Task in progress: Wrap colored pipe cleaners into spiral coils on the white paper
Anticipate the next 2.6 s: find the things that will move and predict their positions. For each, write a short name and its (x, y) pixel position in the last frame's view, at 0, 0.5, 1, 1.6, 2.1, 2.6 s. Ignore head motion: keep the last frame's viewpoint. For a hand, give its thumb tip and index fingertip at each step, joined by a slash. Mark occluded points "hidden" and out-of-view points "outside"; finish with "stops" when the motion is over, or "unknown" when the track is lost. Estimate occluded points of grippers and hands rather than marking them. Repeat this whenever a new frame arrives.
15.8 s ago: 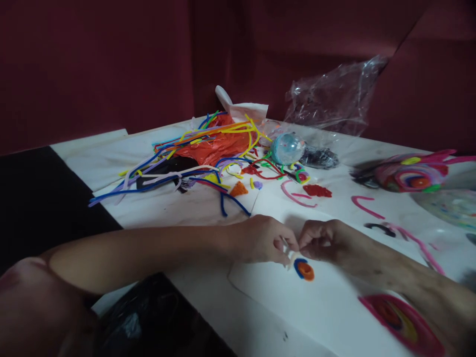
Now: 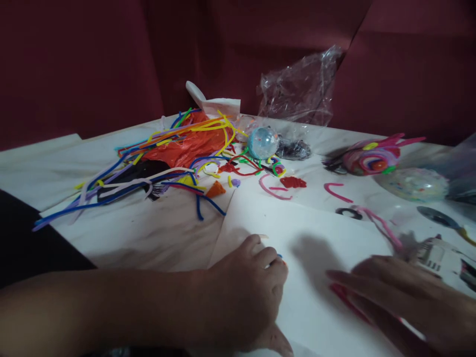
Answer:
left hand: outside/(268, 292) (280, 311)/(276, 285) (283, 306)/(279, 286) (285, 318)/(274, 297) (287, 334)/(276, 293) outside/(287, 282)

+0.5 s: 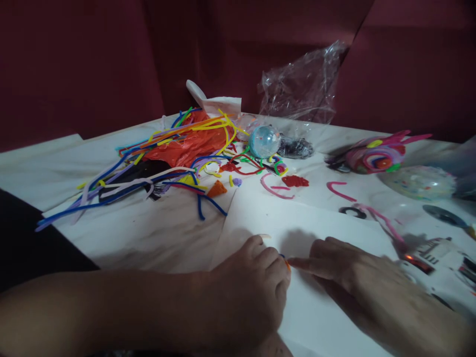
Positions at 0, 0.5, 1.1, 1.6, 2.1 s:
left hand: (283, 311)/(279, 285) (286, 306)/(281, 286) (288, 318)/(277, 298) (290, 335)/(279, 293) outside/(290, 282)
right hand: (316, 268)/(283, 264) (312, 265)/(276, 270) (308, 272)/(283, 283) (312, 269)/(279, 280) (309, 258)/(280, 270)

